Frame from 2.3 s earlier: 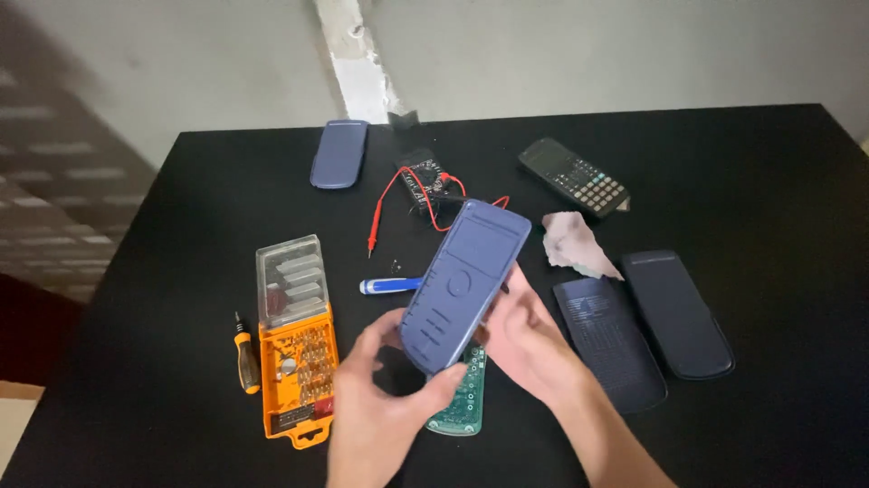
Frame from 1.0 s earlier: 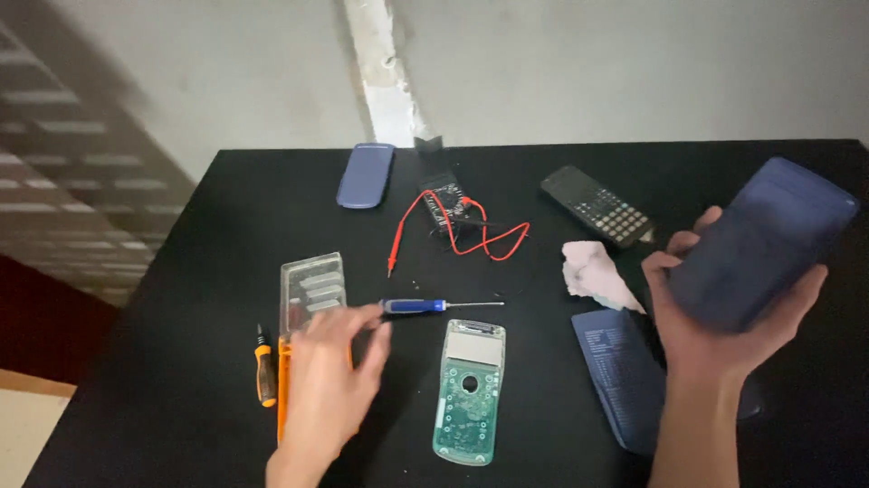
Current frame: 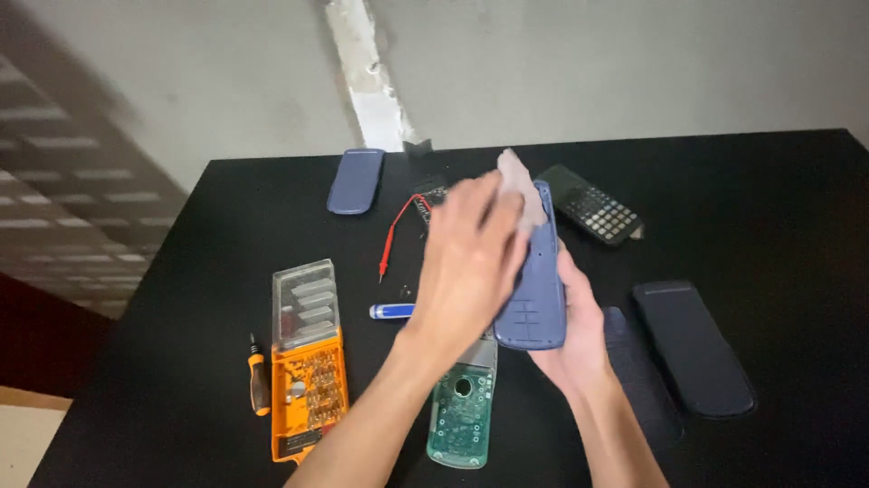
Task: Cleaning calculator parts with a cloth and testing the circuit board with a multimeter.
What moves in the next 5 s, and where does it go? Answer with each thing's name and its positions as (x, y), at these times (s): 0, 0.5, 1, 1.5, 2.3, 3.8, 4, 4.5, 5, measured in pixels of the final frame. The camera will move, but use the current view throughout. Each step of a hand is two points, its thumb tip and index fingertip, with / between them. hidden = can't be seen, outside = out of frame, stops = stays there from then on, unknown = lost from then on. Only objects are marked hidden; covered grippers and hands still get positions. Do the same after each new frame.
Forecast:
blue calculator back casing: (534, 271) (498, 292) (509, 273) (499, 272) (488, 276) (430, 312) (425, 308) (428, 308) (482, 280)
pale pink cleaning cloth: (520, 190) (480, 232) (532, 309) (487, 302) (470, 288) (391, 275) (386, 277) (394, 288) (489, 330)
left hand: (520, 230)/(518, 199) (499, 261)/(493, 239) (519, 318)/(525, 310) (482, 311)/(485, 294) (465, 294)/(467, 283) (387, 263)/(386, 260) (383, 262)/(384, 263) (391, 271)/(393, 263) (485, 341)/(482, 340)
right hand: (565, 244)/(527, 227) (530, 268)/(497, 248) (550, 257)/(511, 245) (546, 255)/(511, 241) (558, 272)/(508, 232) (441, 317)/(420, 280) (437, 317)/(419, 280) (437, 316)/(421, 278) (516, 278)/(482, 263)

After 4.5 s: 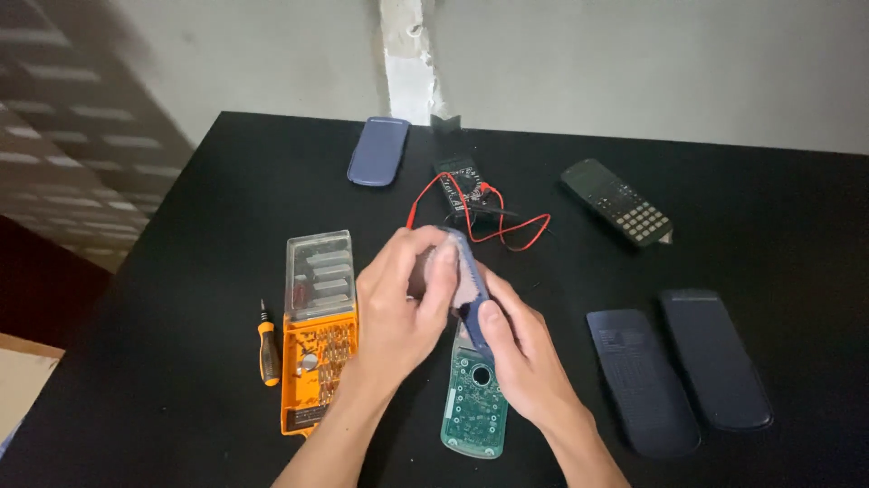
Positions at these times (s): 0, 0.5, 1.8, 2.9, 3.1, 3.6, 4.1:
blue calculator back casing: (471, 294) (528, 271) (497, 285) (516, 293) (510, 278) (486, 262) (524, 291)
pale pink cleaning cloth: (456, 271) (540, 325) (494, 278) (504, 296) (501, 306) (471, 324) (497, 292)
left hand: (446, 252)/(447, 244) (530, 335)/(527, 333) (490, 284)/(482, 282) (509, 305)/(512, 297) (510, 292)/(508, 296) (486, 294)/(485, 306) (488, 298)/(497, 299)
right hand: (485, 304)/(463, 262) (570, 273)/(526, 253) (536, 277)/(499, 248) (548, 263)/(499, 270) (536, 282)/(512, 255) (503, 320)/(493, 261) (529, 261)/(504, 261)

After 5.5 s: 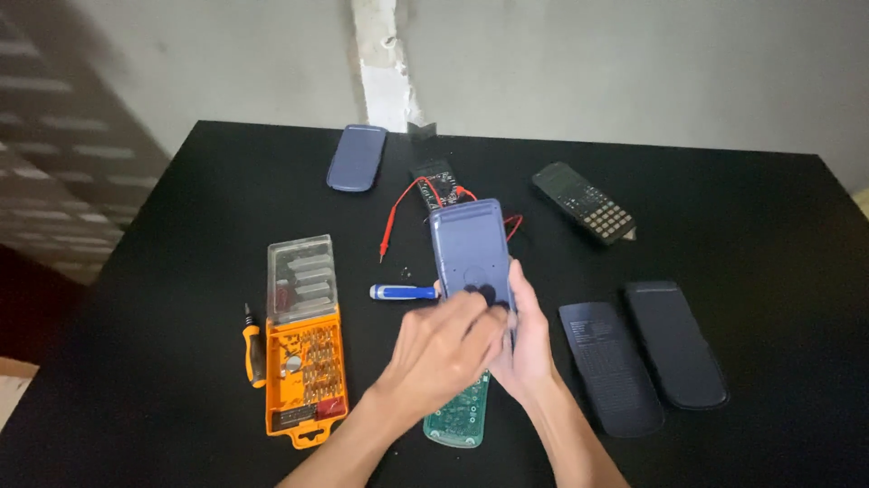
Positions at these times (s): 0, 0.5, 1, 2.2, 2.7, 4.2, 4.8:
blue calculator back casing: (472, 271) (461, 286) (455, 295) (483, 265) (426, 311) (484, 274) (482, 272)
pale pink cleaning cloth: (502, 325) (478, 302) (426, 255) (506, 324) (409, 254) (457, 288) (505, 341)
left hand: (495, 316)/(493, 320) (463, 287)/(463, 282) (418, 245)/(412, 235) (501, 321)/(496, 324) (401, 237)/(400, 236) (451, 279)/(446, 274) (493, 324)/(491, 331)
right hand: (512, 263)/(459, 262) (493, 268)/(459, 275) (474, 274)/(439, 276) (525, 259)/(464, 250) (449, 291)/(416, 294) (523, 259)/(476, 250) (525, 263)/(462, 271)

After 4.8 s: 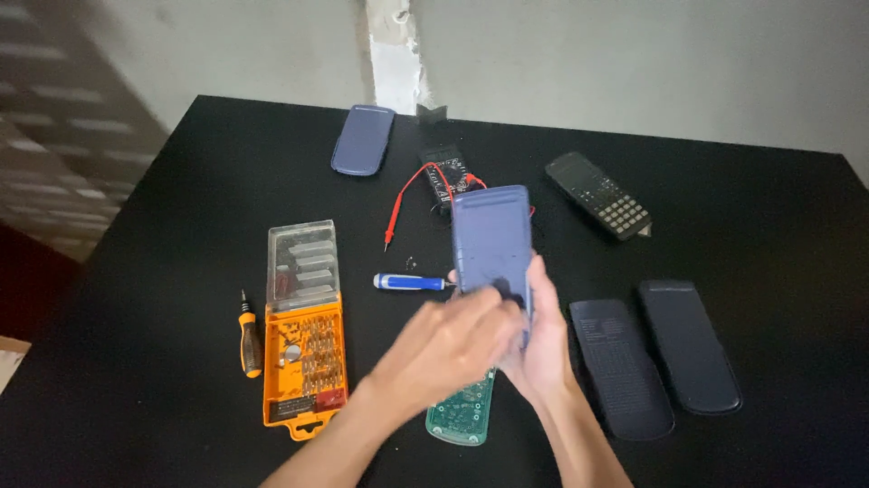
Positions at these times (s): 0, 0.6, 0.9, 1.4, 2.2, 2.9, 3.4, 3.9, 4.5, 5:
blue calculator back casing: (493, 264) (448, 306) (494, 261) (517, 258) (472, 272) (473, 277) (527, 253) (444, 287) (450, 291) (450, 290)
pale pink cleaning cloth: (516, 339) (433, 251) (518, 317) (513, 328) (454, 275) (462, 277) (518, 330) (459, 289) (411, 254) (409, 253)
left hand: (504, 320)/(502, 328) (427, 238)/(424, 236) (508, 314)/(503, 314) (505, 325)/(497, 333) (444, 265)/(448, 265) (455, 271)/(459, 272) (508, 337)/(503, 338) (461, 284)/(459, 283) (406, 238)/(402, 241) (406, 239)/(401, 239)
right hand: (539, 257)/(471, 262) (468, 281)/(433, 277) (536, 254)/(483, 245) (567, 251)/(498, 246) (507, 259)/(471, 244) (508, 261)/(472, 243) (567, 245)/(500, 238) (482, 272)/(452, 262) (471, 277)/(438, 262) (471, 277)/(440, 260)

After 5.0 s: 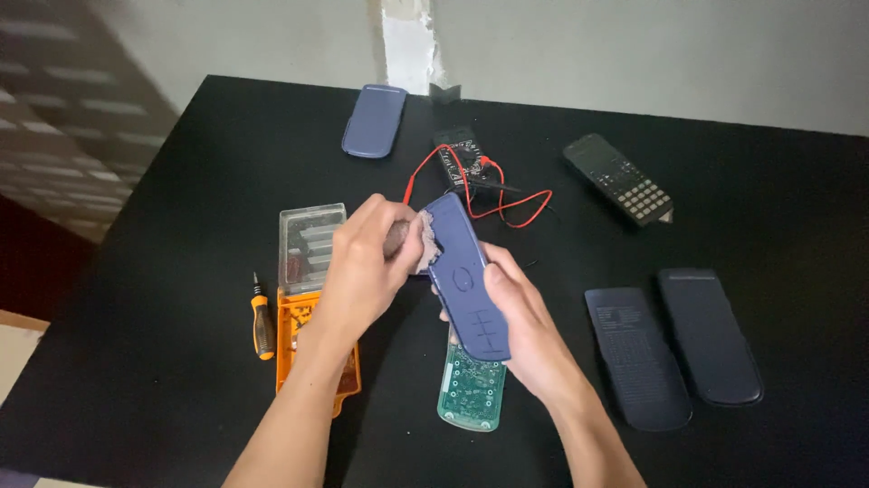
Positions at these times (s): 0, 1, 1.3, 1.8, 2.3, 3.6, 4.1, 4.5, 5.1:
blue calculator back casing: (464, 278) (585, 345) (562, 357) (563, 355) (570, 322) stops
pale pink cleaning cloth: (422, 240) (399, 264) (405, 266) (407, 263) (408, 267) (404, 262) (399, 265) (396, 264) (392, 266)
green circuit board with display: (472, 382) (472, 382) (472, 382) (472, 382) (472, 382) (493, 351) (491, 346) (493, 332) (506, 337)
gray calculator front panel with keyholes: (473, 366) (473, 366) (473, 366) (473, 366) (473, 366) (493, 343) stops
dark navy cover with printed reference table: (638, 358) (638, 358) (633, 362) (636, 357) (643, 334) (643, 326) stops
left hand: (420, 225)/(415, 225) (413, 241)/(408, 246) (416, 244)/(412, 249) (418, 244)/(412, 251) (413, 245)/(412, 247) (404, 240)/(403, 240) (404, 242)/(399, 246) stops
right hand: (487, 266)/(454, 248) (604, 320)/(596, 319) (577, 355)/(604, 342) (541, 426)/(569, 353) (543, 377)/(582, 312) (487, 408)/(560, 347) (516, 399)/(581, 331) (548, 381)/(591, 328) (586, 360)/(580, 331)

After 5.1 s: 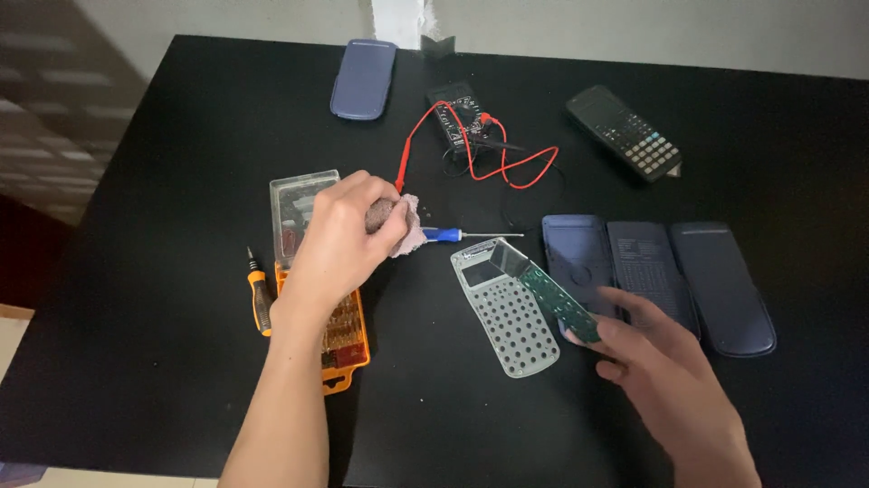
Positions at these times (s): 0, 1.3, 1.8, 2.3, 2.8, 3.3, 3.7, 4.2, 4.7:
pale pink cleaning cloth: (405, 225) (395, 275) stops
green circuit board with display: (546, 293) (614, 268) (601, 274) (552, 272) (503, 259) (428, 196) (408, 183) stops
gray calculator front panel with keyholes: (505, 309) (519, 305) (516, 302) (515, 300) (515, 300) (503, 297) (501, 289) (513, 285) (514, 293)
left hand: (403, 206)/(398, 213) (504, 346)/(484, 299) (494, 311)/(490, 281) (500, 256)/(503, 205) (494, 245)/(495, 188) (424, 188)/(405, 146) (398, 173)/(376, 133) (396, 173)/(373, 134) (400, 175)/(381, 135)
right hand: (602, 318)/(592, 290) (624, 298)/(614, 254) (624, 308)/(616, 258) (610, 317)/(609, 259) (546, 332)/(572, 260) (499, 356)/(535, 284) (506, 350)/(538, 267) (530, 352)/(554, 254) (510, 354)/(558, 267)

